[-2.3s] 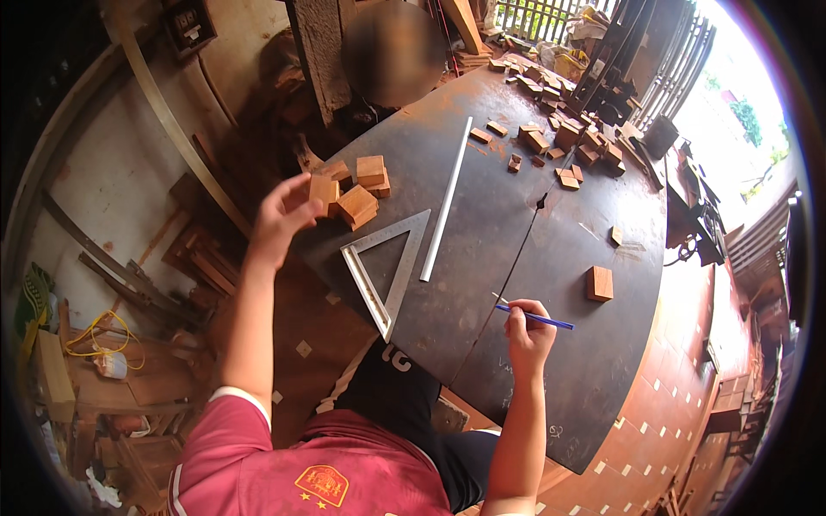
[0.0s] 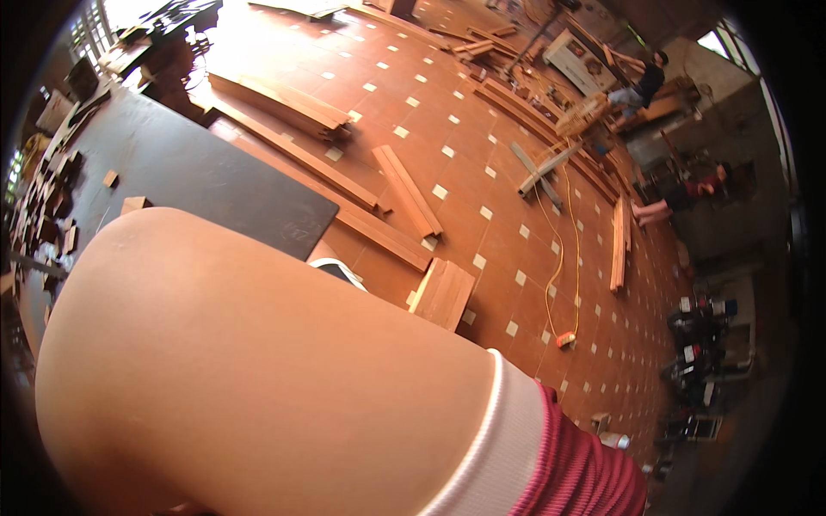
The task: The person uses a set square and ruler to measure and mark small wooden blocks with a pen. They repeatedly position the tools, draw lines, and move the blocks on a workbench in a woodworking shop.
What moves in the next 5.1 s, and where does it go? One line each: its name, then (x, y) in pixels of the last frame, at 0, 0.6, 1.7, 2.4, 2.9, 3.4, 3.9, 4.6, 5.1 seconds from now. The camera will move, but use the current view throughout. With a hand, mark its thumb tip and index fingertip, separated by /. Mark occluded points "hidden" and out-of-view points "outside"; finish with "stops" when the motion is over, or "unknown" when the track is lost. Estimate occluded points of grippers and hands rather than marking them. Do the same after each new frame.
small wooden block: (136, 204) (136, 204) (150, 367) (164, 383) stops
blue pen: hidden hidden (152, 329) (163, 342) (165, 346) (163, 347) (164, 361) (167, 354) (166, 354)
left hand: (151, 477)/(135, 478) (161, 483)/(148, 488) (158, 464)/(152, 474) (157, 416)/(152, 427) (161, 415)/(156, 419) (157, 415)/(150, 418) (217, 407)/(180, 387) (334, 374)/(293, 325) (151, 431)/(137, 429)

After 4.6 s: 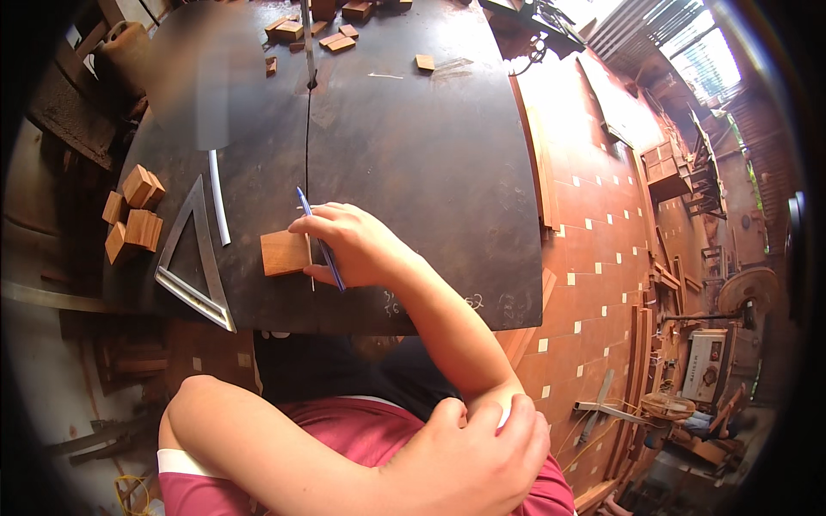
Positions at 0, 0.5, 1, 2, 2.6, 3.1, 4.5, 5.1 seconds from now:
long steel ruler: (214, 165) (214, 165) (214, 165) (214, 165) (214, 165) (214, 165) (200, 179) (238, 175)
left hand: (508, 469)/(525, 424) (220, 254)/(208, 232) (236, 253)/(230, 234) (231, 247)/(227, 234) (232, 244)/(228, 230) (231, 242)/(229, 226) (205, 292)/(190, 267) (254, 296)/(241, 267)

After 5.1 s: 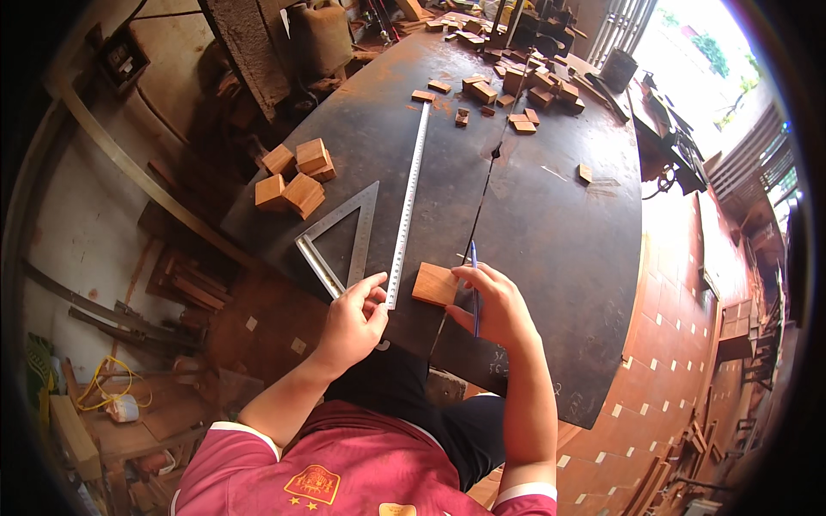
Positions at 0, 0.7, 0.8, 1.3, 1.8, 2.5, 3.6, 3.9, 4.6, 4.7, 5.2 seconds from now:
blue pen: (475, 289) (473, 291) (474, 292) (474, 291) (475, 290) (479, 299) (462, 311) (463, 311) (473, 301) stops
long steel ruler: (410, 200) (430, 204) (429, 202) (431, 200) (432, 201) (431, 201) (431, 200) (431, 199) (441, 202) (447, 204) (452, 207)
left hand: (383, 305)/(383, 277) (402, 304)/(398, 279) (403, 301)/(399, 275) (404, 302)/(407, 278) stops
right hand: (453, 307)/(457, 272) (452, 313)/(453, 275) (452, 313)/(453, 276) (451, 314)/(454, 276) (452, 314)/(456, 277) (455, 289)/(445, 276) (433, 300)/(444, 302) (433, 299)/(444, 301) (443, 285)/(454, 288) stops

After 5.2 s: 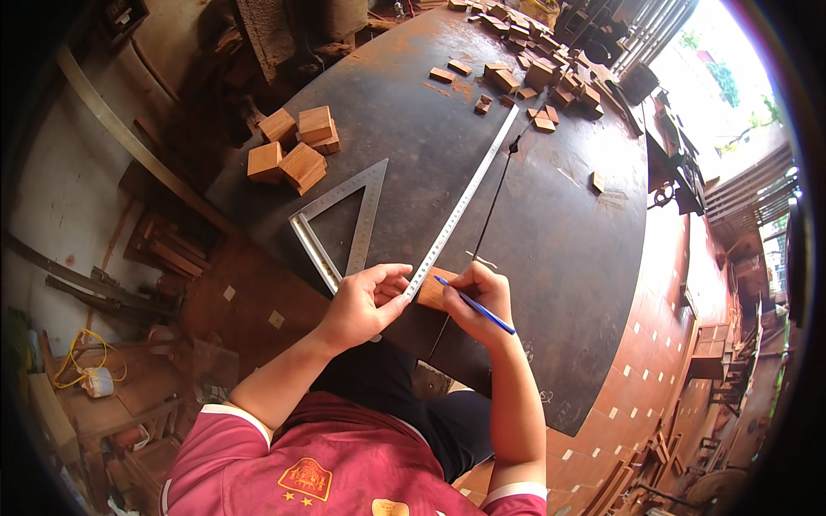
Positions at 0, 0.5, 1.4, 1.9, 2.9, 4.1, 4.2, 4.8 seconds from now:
long steel ruler: (466, 200) (460, 198) (466, 191) (442, 184) (440, 184) (442, 188) (442, 188) (436, 170)
left hand: (407, 298)/(411, 270) (412, 307)/(423, 277) (413, 306)/(420, 295) (411, 306)/(416, 298) (411, 306)/(415, 298) (410, 310)/(415, 301) (410, 310)/(415, 300) (348, 225)/(341, 195)
right hand: (448, 286)/(456, 289) (446, 287)/(456, 290) (445, 289)/(457, 293) (444, 289)/(456, 293) (442, 286)/(457, 292) (439, 287)/(451, 295) (438, 287)/(451, 296) (440, 303)/(456, 265)

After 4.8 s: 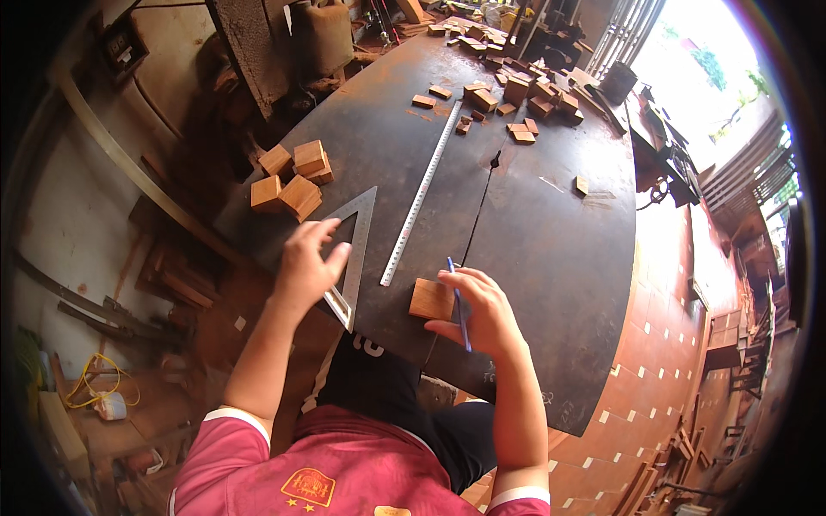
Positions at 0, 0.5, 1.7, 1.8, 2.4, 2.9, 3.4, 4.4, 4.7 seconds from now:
blue pen: (460, 303) (461, 297) (477, 302) (478, 300) (474, 291) (475, 292) (476, 291) (478, 309) (501, 289)
metal triangular set square: (341, 252) (339, 251) (391, 294) stops
left hand: (345, 247)/(337, 220) (313, 255)/(295, 238) (352, 272)/(344, 274) (350, 272)/(342, 275) (353, 279)/(345, 283) (355, 278)/(347, 282) (355, 275)/(347, 276) (355, 278)/(347, 281) (352, 274)/(342, 276)
right hand: (433, 313)/(444, 276) (430, 331)/(449, 268) (451, 288)/(450, 283) (451, 287)/(448, 283) (450, 281)/(449, 280) (453, 282)/(452, 278) (451, 281)/(451, 278) (451, 314)/(447, 314) (475, 279)/(474, 278)

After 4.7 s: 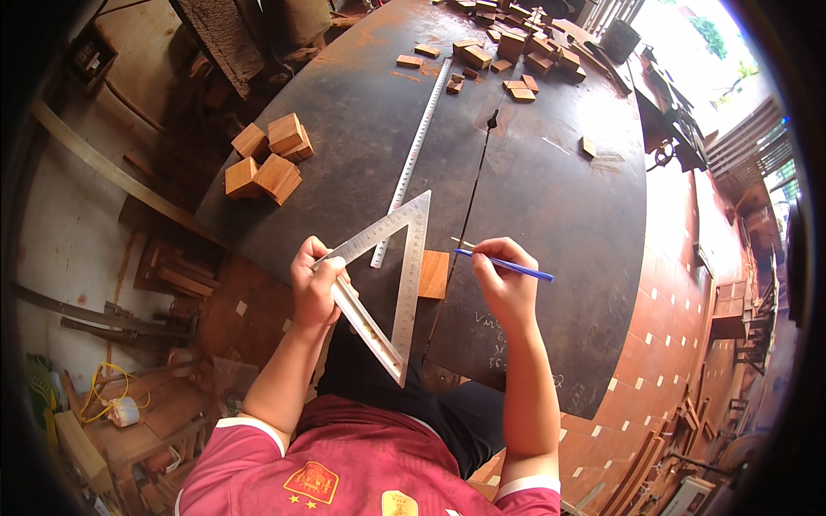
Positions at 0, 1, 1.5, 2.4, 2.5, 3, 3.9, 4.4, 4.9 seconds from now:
small wooden block: (431, 273) (431, 273) (431, 273) (509, 243) (549, 238) (466, 274) (271, 187) (251, 143) (242, 155)
blue pen: (505, 264) (488, 262) (474, 290) (557, 286) (579, 287) (512, 268) (498, 275) (495, 271) (471, 252)
metal triangular set square: (383, 280) (401, 279) (401, 279) (326, 234) stops
left hand: (338, 257)/(328, 260) (359, 260)/(349, 265) (359, 260)/(348, 265) (280, 227)/(272, 216) (282, 235)/(270, 217) (422, 323)/(401, 245) (296, 208)/(280, 166) (263, 158)/(246, 126) (382, 318)/(376, 284)
right hand: (475, 255)/(473, 254) (461, 257)/(458, 252) (451, 305)/(446, 306) (529, 262)/(506, 226) (575, 260)/(543, 222) (484, 315)/(487, 232) (482, 304)/(466, 248) (467, 283)/(460, 251) (471, 254)/(468, 231)

